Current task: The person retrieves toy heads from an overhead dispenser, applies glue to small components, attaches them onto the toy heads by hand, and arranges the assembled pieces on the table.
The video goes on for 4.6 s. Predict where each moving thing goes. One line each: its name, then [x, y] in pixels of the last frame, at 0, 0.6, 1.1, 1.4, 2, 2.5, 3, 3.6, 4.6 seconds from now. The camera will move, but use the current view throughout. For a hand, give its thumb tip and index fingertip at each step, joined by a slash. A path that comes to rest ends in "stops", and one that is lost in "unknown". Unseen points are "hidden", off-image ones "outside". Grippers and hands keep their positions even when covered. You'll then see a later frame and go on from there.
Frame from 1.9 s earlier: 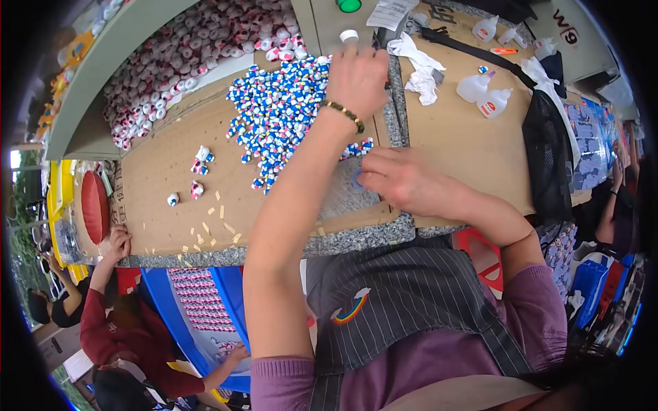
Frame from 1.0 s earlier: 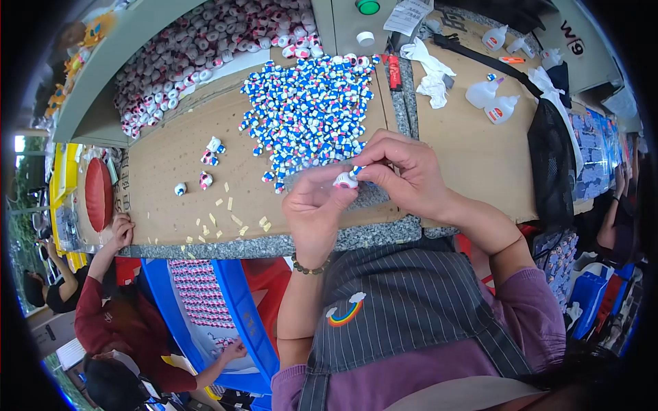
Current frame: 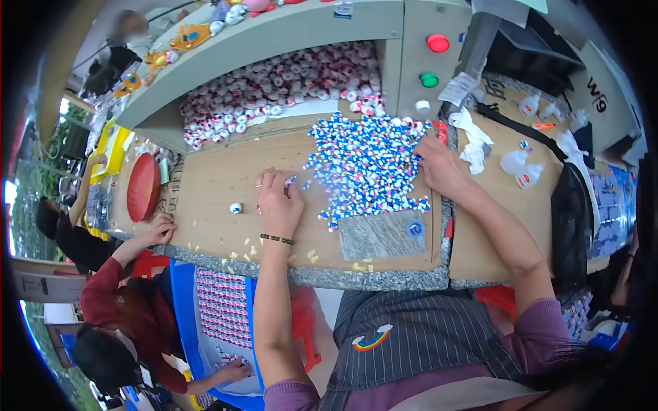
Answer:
white and pink toy head: hidden hidden [331, 190] [382, 225] [403, 234] [295, 218] hidden hidden [302, 192]
small blue toy body: hidden [429, 175] [414, 225] [415, 228] [411, 231] [303, 217] hidden hidden [302, 201]
white and pink toy head: hidden hidden hidden hidden hidden hidden hidden [330, 177] [396, 243]
small blue toy body: hidden hidden hidden hidden hidden hidden hidden [414, 227] [404, 241]
left hand: [292, 183]/[290, 177] [284, 107]/[275, 104] [339, 198]/[335, 180] [380, 230]/[382, 214] [408, 242]/[402, 226] [305, 222]/[297, 213] [323, 102]/[325, 92] [324, 179]/[325, 162] [403, 252]/[394, 237]
right hand: [424, 163]/[419, 153] [433, 180]/[433, 176] [429, 240]/[429, 235] [425, 230]/[423, 226] [414, 233]/[415, 232] [422, 155]/[419, 149] [425, 161]/[416, 156] [421, 231]/[419, 228] [407, 242]/[407, 242]

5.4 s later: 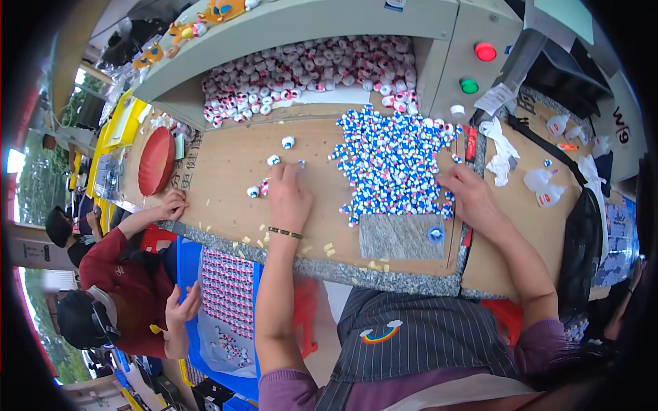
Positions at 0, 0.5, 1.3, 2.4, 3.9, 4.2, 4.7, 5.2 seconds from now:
white and pink toy head: hidden hidden [397, 229] [407, 248] [300, 216] hidden hidden hidden
small blue toy body: hidden [457, 195] [434, 235] [417, 244] [309, 216] [303, 213] hidden hidden
bunch of assembled toy figures: [268, 175] [268, 175] [268, 175] [268, 175] [268, 175] [268, 175] [269, 170] [242, 178]
left hand: [300, 178]/[299, 169] [295, 99]/[293, 88] [394, 235]/[396, 214] [410, 253]/[408, 242] [284, 216]/[275, 213] [304, 220]/[295, 216] [307, 171]/[288, 142] [281, 147]/[265, 132]
right hand: [458, 191]/[444, 182] [460, 199]/[457, 191] [443, 240]/[440, 235] [418, 248]/[418, 251] [392, 183]/[379, 174] [287, 203]/[285, 198] [334, 154]/[325, 149] [377, 157]/[377, 155]

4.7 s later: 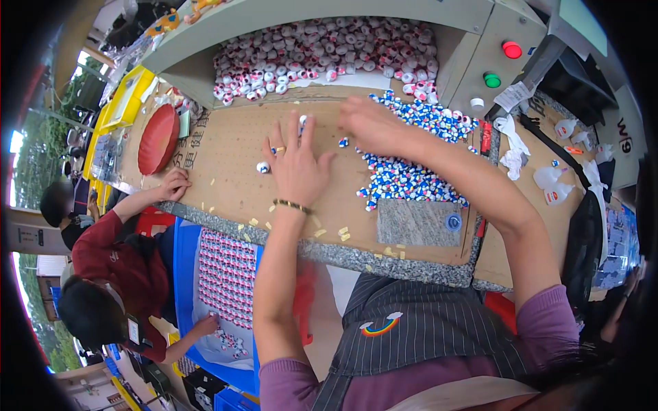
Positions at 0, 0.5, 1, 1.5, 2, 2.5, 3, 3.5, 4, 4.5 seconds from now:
bunch of assembled toy figures: [283, 149] [253, 156] [263, 157] stops
handful of white and pink toy heads: hidden hidden [332, 70] [351, 127] [356, 138] stops
white and pink toy head: hidden hidden hidden hidden hidden [345, 178] [437, 226] [448, 228] [452, 238] [335, 202]
small blue toy body: hidden hidden hidden hidden [483, 165] [479, 203] [460, 221] [462, 223] [458, 238] [343, 200]
left hand: [326, 150]/[310, 118] [299, 125]/[283, 109] [346, 72]/[337, 60] [353, 102]/[343, 85] [334, 160]/[334, 144] [343, 180]/[338, 168] [428, 237]/[426, 216] [440, 240]/[436, 221] [447, 246]/[444, 232] [335, 207]/[328, 197]
right hand: [354, 135]/[346, 130] [401, 140]/[401, 138] [449, 156]/[451, 154] [469, 171]/[468, 162] [484, 172]/[476, 160] [479, 206]/[476, 200] [464, 223]/[461, 220] [459, 227]/[457, 221] [453, 241]/[451, 241] [472, 171]/[470, 169]

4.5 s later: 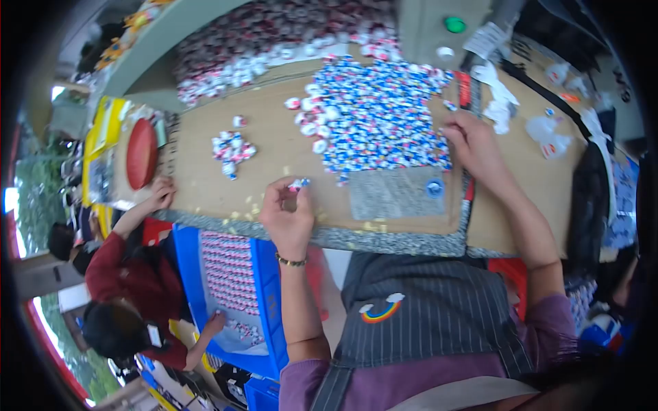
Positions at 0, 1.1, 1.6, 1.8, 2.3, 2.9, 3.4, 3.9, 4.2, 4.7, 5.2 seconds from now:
white and pink toy head: [296, 186] [284, 147] stops
small blue toy body: [305, 183] [289, 156] stops
white and pink toy head: hidden [389, 198] [419, 201] [424, 202] [405, 212] [280, 152] [288, 158] [298, 165] stops
small blue toy body: hidden [445, 187] [445, 193] [439, 197] [418, 212] [282, 158] [296, 160] [316, 162] stops
white and pink toy head: hidden hidden hidden hidden hidden hidden [302, 120] [372, 189] [403, 206] [417, 203] [411, 214]
small blue toy body: hidden hidden hidden hidden hidden hidden [459, 158] [443, 186] [435, 185] [434, 198] [420, 214]
left hand: [304, 189]/[295, 180] [387, 207]/[379, 190] [414, 209]/[410, 193] [422, 211]/[418, 193] [406, 219]/[401, 204] [287, 152]/[282, 143] [300, 125]/[302, 114] [361, 198]/[362, 177] [402, 215]/[397, 195] [417, 212]/[412, 193] [412, 218]/[411, 205]
right hand: [449, 129]/[447, 127] [449, 194]/[448, 191] [444, 196]/[440, 190] [435, 200]/[432, 197] [418, 212]/[416, 211] [451, 153]/[441, 146] [453, 165]/[449, 147] [448, 188]/[443, 179] [445, 196]/[438, 192] [434, 202]/[434, 198] [419, 218]/[421, 220]

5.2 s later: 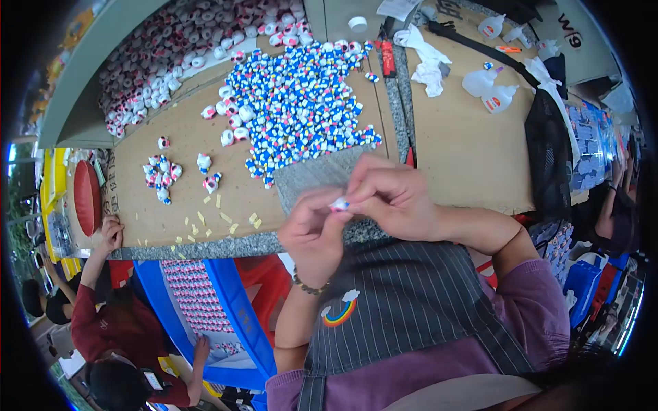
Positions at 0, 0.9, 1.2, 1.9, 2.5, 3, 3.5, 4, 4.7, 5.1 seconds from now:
white and pink toy head: [339, 204] hidden hidden [213, 176] stops
small blue toy body: [347, 203] hidden hidden [224, 174] [224, 174] hidden hidden hidden hidden hidden
white and pink toy head: hidden [230, 135] [238, 153] [352, 185] [345, 197] [231, 182] [228, 179] stops
small blue toy body: hidden [370, 127] [371, 160] [368, 170] [355, 193] [238, 175] [236, 171] stops
white and pink toy head: hidden hidden hidden hidden hidden hidden [239, 132] [303, 181] [356, 194] [326, 206]
small blue toy body: hidden hidden hidden hidden hidden hidden hidden [365, 167] [364, 187] [335, 203]
left hand: [345, 207]/[340, 193] [230, 143]/[226, 128] [244, 154]/[240, 142] [353, 193]/[345, 174] [351, 201]/[345, 189] [236, 183]/[227, 173] [244, 136]/[235, 129] [298, 189]/[292, 163] [363, 202]/[352, 185] [339, 208]/[328, 193]
right hand: [351, 205]/[352, 208] [375, 128]/[370, 122] [382, 159]/[380, 155] [376, 168]/[374, 166] [360, 194]/[359, 192] [360, 115]/[358, 108] [381, 124]/[380, 123] [381, 169]/[372, 167] [370, 187]/[369, 185] [349, 202]/[341, 200]

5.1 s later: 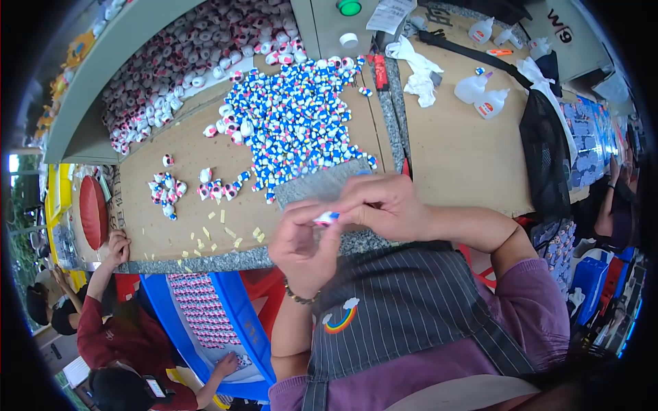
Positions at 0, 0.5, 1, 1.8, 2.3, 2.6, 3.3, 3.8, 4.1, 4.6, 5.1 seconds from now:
white and pink toy head: [324, 219] [279, 208] [248, 200] stops
small blue toy body: [333, 216] [292, 206] [257, 197] stops
white and pink toy head: hidden hidden [202, 141] [334, 208] [326, 223] [321, 239] [263, 221] [233, 211] [219, 206] stops
small blue toy body: hidden hidden [361, 157] [352, 195] [346, 215] [346, 224] [267, 212] [229, 206] stops
white and pink toy head: hidden hidden hidden [194, 120] [194, 120] [194, 120] [194, 120] [201, 116] [213, 140] [328, 209] [340, 201]
small blue toy body: hidden hidden hidden hidden hidden hidden hidden [362, 125] [371, 160] [357, 182] [351, 194]
left hand: [336, 220]/[325, 207] [243, 197]/[240, 187] [205, 142]/[200, 128] [340, 215]/[333, 195] [345, 221]/[338, 203] [343, 231]/[337, 218] [225, 198]/[214, 192] [204, 117]/[200, 112] [220, 145]/[210, 135] [328, 214]/[325, 194] [349, 211]/[338, 191]
right hand: [345, 214]/[338, 212] [366, 99]/[360, 92] [383, 151]/[369, 146] [364, 195]/[360, 191] [352, 209]/[347, 206] [351, 225]/[349, 223] [345, 117]/[347, 108] [366, 127]/[363, 121] [377, 158]/[373, 155] [370, 188]/[367, 183] [359, 195]/[357, 196]

